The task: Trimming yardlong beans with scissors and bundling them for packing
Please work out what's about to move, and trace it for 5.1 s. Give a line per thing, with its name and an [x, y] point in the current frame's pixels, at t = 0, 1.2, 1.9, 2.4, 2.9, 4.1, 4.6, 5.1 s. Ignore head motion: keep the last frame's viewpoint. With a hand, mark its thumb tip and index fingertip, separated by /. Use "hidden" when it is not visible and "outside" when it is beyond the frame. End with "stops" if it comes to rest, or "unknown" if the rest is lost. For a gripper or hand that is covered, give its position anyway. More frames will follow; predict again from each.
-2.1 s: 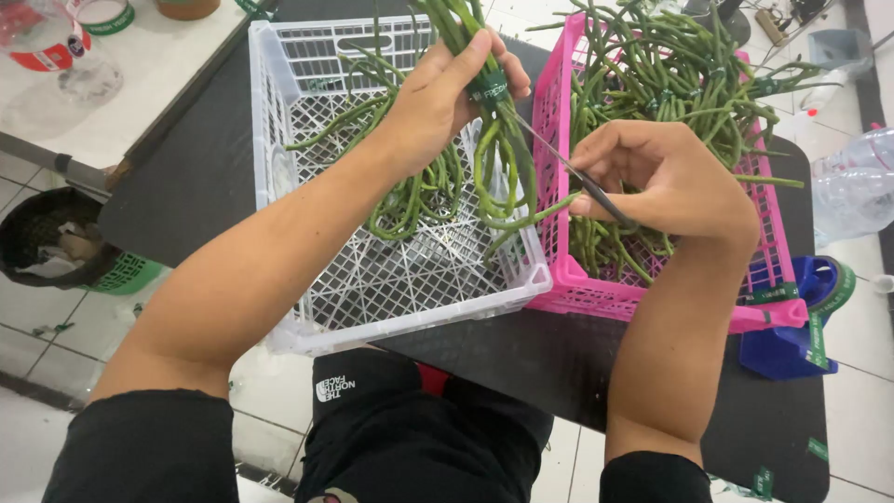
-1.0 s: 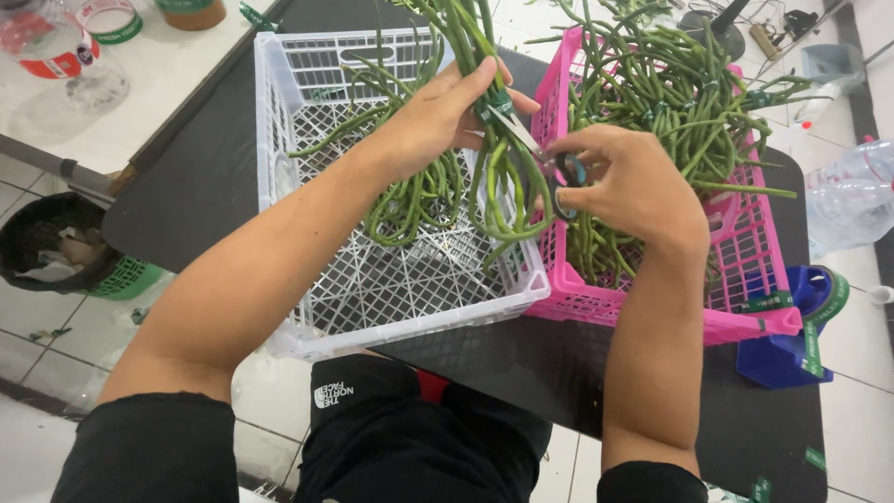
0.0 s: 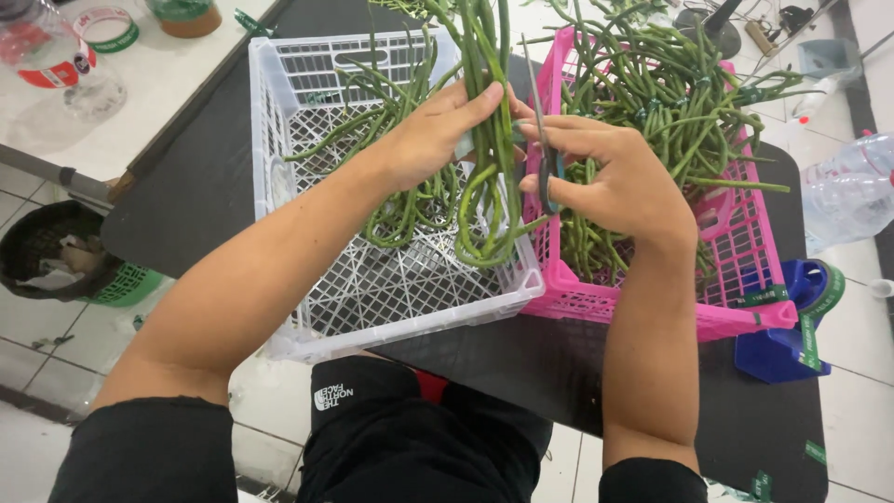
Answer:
black-handled scissors: [542, 140] [517, 190] [505, 194] [512, 179] [718, 175] [795, 186] [790, 173] [602, 156]
white plastic crate: [391, 196] [391, 196] [391, 196] [391, 201] [409, 203] [388, 197] stops
looped bundle of yardlong beans: [489, 133] [432, 157] [434, 174] stops
left hand: [502, 89]/[524, 119] [441, 140]/[416, 114] [479, 141]/[474, 118] [497, 180]/[508, 171] [564, 211]/[537, 200] unknown
right hand: [527, 186]/[516, 130] [525, 215]/[517, 183] [494, 209]/[508, 208] [505, 197]/[516, 201] [691, 169]/[705, 176] [763, 193]/[786, 202] [759, 181]/[784, 160] [602, 192]/[597, 152]

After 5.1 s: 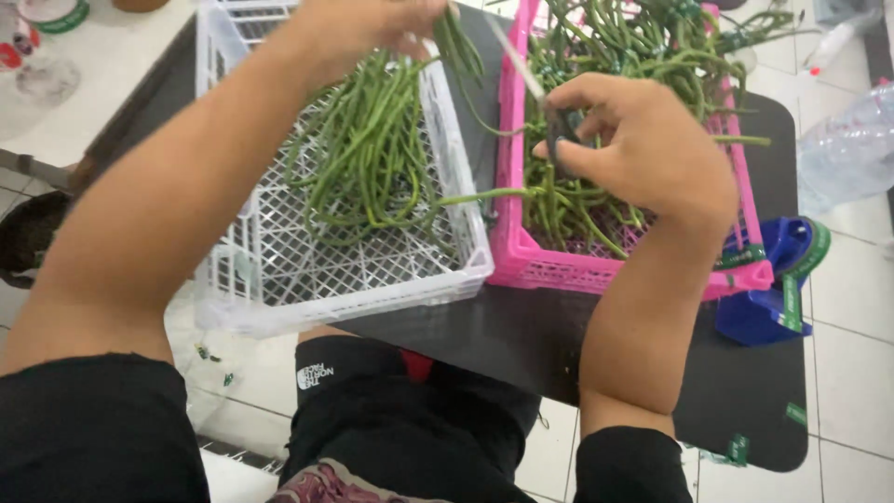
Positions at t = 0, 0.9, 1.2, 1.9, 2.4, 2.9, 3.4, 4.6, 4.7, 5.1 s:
black-handled scissors: [546, 106] [503, 121] [506, 127] [513, 124] [516, 124] [513, 124] [511, 122] [520, 102] [526, 98] [551, 68]
thin bundle of yardlong beans: [444, 25] [393, 20] [398, 24] [395, 26] [396, 28] [395, 37] [390, 50] [434, 85] [436, 86] [412, 49]
green printed tape band: hidden [419, 38] [422, 40] [425, 37] [429, 38] [430, 54] [424, 69] [458, 114] [459, 116] [484, 92]
left hand: [441, 1]/[444, 14] [407, 25]/[440, 33] [409, 27]/[425, 64] [402, 23]/[414, 23] [406, 27]/[418, 27] [410, 41]/[419, 43] [411, 49]/[414, 57] [457, 94]/[447, 113] [460, 97]/[449, 113] [426, 44]/[439, 53]
right hand: [547, 146]/[543, 103] [522, 152]/[504, 118] [521, 157]/[502, 122] [526, 153]/[507, 118] [516, 161]/[511, 129] [526, 156]/[510, 126] [524, 153]/[504, 117] [470, 127]/[507, 113] [480, 121]/[511, 118] [510, 93]/[531, 91]

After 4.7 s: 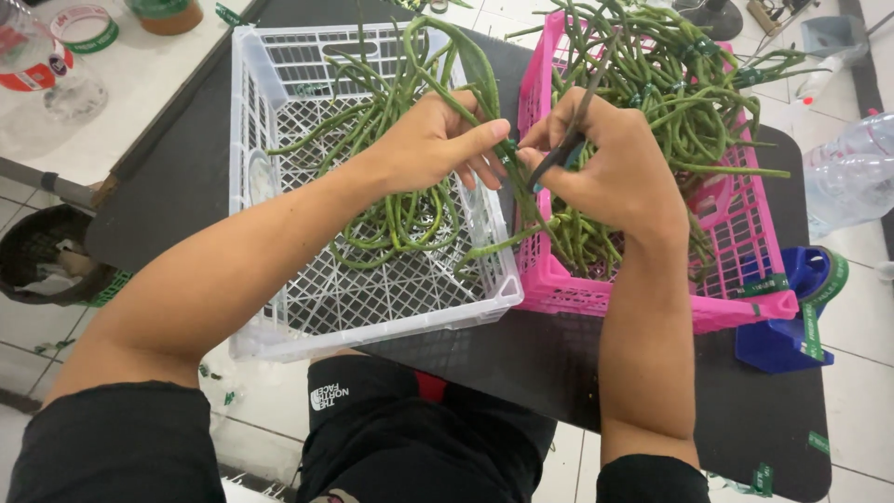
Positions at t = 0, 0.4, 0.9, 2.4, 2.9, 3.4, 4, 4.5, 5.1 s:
black-handled scissors: [576, 131] [599, 104] [546, 129] [523, 145] [557, 123] [533, 141] [504, 142] [797, 147] [842, 159]
white plastic crate: [370, 191] [370, 191] [370, 191] [370, 191] [370, 191] [355, 181] [337, 186] [358, 188] [357, 176]
thin bundle of yardlong beans: [489, 119] [470, 84] [402, 95] [416, 133] [396, 125] [396, 125] [396, 125] [396, 125] hidden
green printed tape band: [507, 147] [531, 124] [519, 167] [512, 171] [503, 160] [491, 168] hidden hidden hidden
left hand: [510, 129]/[493, 143] [479, 79]/[490, 87] [402, 46]/[405, 70] [415, 111]/[382, 140] [495, 177]/[497, 151] [485, 183]/[487, 164] [442, 178]/[475, 140] [482, 190]/[499, 181] [667, 36]/[644, 41]
right hand: [527, 152]/[561, 150] [556, 125]/[578, 124] [538, 173]/[532, 158] [523, 185]/[511, 170] [524, 155]/[546, 141] [520, 173]/[527, 159] [503, 177]/[500, 152] [719, 164]/[751, 177] [760, 182]/[784, 178]

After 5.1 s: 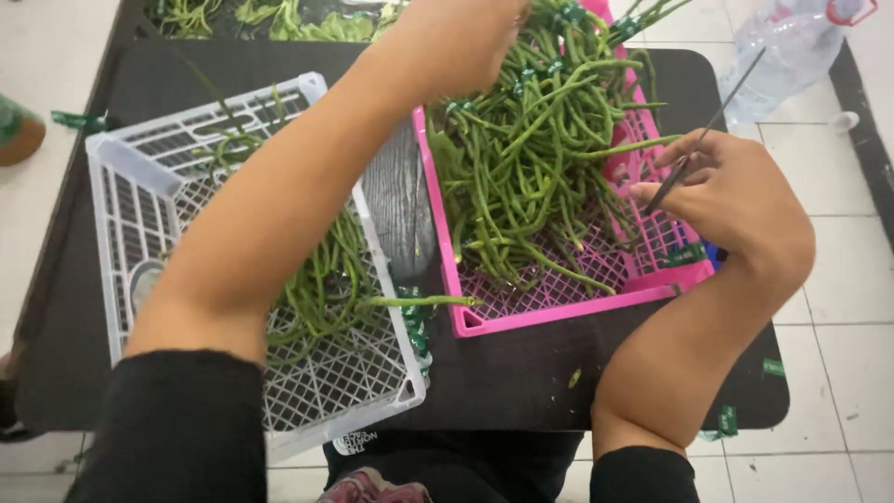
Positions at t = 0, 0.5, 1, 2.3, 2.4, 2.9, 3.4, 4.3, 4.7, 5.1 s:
black-handled scissors: [694, 147] [698, 156] [669, 134] [424, 254] [422, 254] [421, 251] [404, 231] [373, 221] [375, 247] [381, 259]
short bundle of yardlong beans: [538, 21] [573, 40] [488, 6] [336, 230] [334, 232] [342, 237] [333, 233] [334, 202] [345, 233] [334, 224]
green printed tape band: hidden hidden hidden [333, 232] [331, 235] [336, 242] [317, 241] [320, 213] [337, 242] [326, 255]
left hand: [501, 35]/[482, 44] [529, 29]/[550, 20] [480, 40]/[454, 33] [311, 247]/[335, 182] [307, 248]/[333, 185] [315, 251]/[338, 187] [303, 239]/[331, 213] [308, 229]/[339, 189] [338, 266]/[360, 251] [312, 251]/[315, 278]
right hand: [623, 189]/[649, 172] [644, 203]/[660, 174] [636, 171]/[676, 134] [454, 281]/[433, 257] [452, 282]/[431, 258] [450, 278]/[425, 259] [413, 273]/[405, 217] [352, 256]/[369, 246] [345, 254]/[364, 252] [346, 260]/[365, 260]

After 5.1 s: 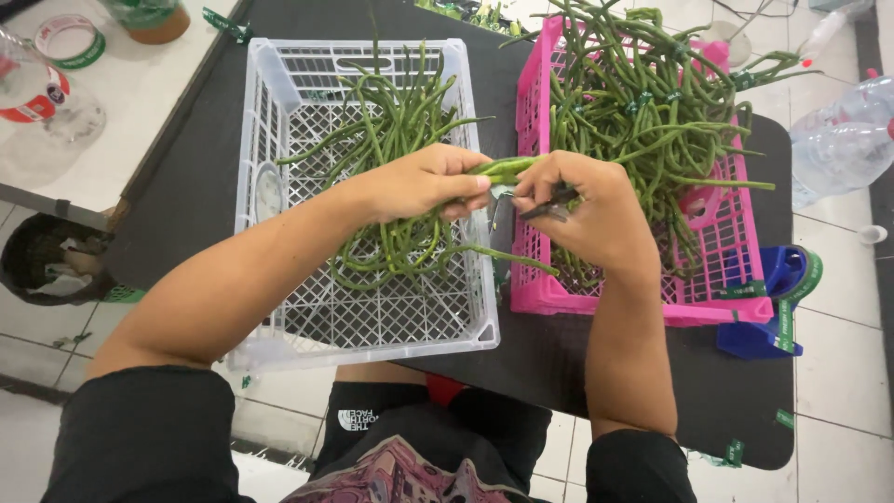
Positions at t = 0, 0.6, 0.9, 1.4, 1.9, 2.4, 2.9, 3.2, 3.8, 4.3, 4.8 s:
black-handled scissors: [550, 207] [528, 174] [518, 160] [491, 164] [561, 223] [512, 221] [468, 126] [594, 177] [756, 186] [735, 176] [732, 172]
white plastic crate: [365, 200] [365, 200] [350, 199] [341, 194] [365, 200] stops
short bundle of yardlong beans: [489, 173] [426, 126] [417, 118] [407, 106] [428, 142] [423, 148] stops
green printed tape band: [503, 191] [494, 206] [481, 202] [470, 209] hidden hidden hidden hidden hidden hidden hidden
green printed tape band: hidden hidden hidden hidden hidden hidden hidden hidden [603, 110] [594, 111] [577, 116]
single yardlong bean: [503, 256] [503, 256] [503, 256] [503, 256] [503, 256] [470, 236] [371, 224] hidden hidden hidden hidden
left hand: [491, 184]/[487, 207] [416, 152]/[412, 126] [408, 144]/[400, 140] [394, 133]/[382, 94] [419, 171]/[404, 162] [446, 141]/[445, 140] [403, 68]/[414, 82] [412, 113]/[434, 121] [480, 175]/[486, 184] [574, 177]/[574, 161] [568, 179]/[574, 148]
right hand: [514, 201]/[539, 203] [514, 208]/[512, 192] [506, 204]/[506, 180] [474, 204]/[480, 187] [519, 252]/[543, 237] [522, 254]/[517, 250] [430, 141]/[439, 123] [532, 196]/[556, 191] [703, 208]/[725, 189] [720, 209]/[713, 189] [703, 201]/[708, 180]

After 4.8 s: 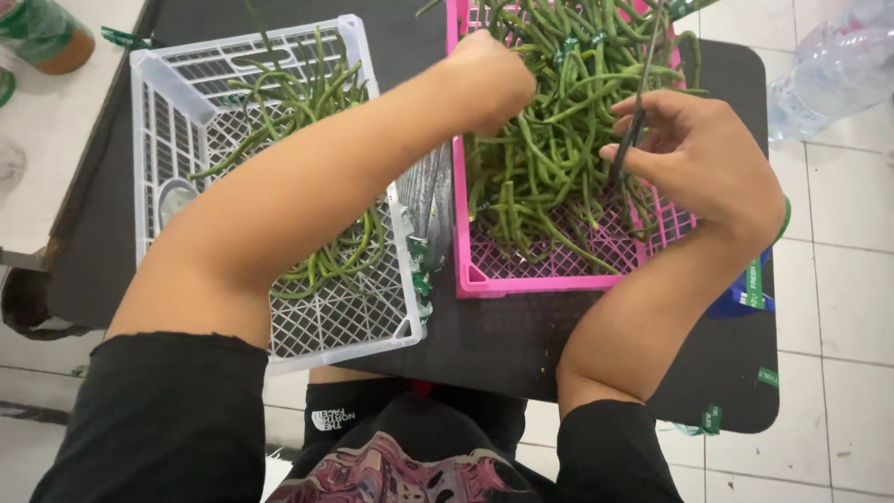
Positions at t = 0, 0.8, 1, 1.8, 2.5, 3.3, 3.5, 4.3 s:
black-handled scissors: [637, 115] [517, 158] [459, 184] [438, 164] [442, 161] [437, 165] [434, 167] [432, 155]
folded bundle of yardlong beans: [496, 91] [352, 93] [326, 105] [317, 85] [302, 86] [316, 103] [323, 106] [336, 109]
green printed tape band: [466, 76] [363, 105] [335, 115] [329, 94] [315, 94] [333, 115] [338, 117] [344, 125]
left hand: [484, 147]/[487, 111] [347, 69]/[341, 56] [307, 75]/[311, 66] [301, 73]/[303, 66] [275, 69]/[288, 56] [294, 90]/[317, 73] [302, 89]/[328, 77] [307, 78]/[328, 76]
right hand: [608, 153]/[616, 128] [538, 200]/[514, 154] [485, 223]/[456, 181] [458, 199]/[440, 164] [460, 191]/[440, 152] [440, 213]/[440, 158] [437, 215]/[432, 152] [438, 194]/[441, 158]

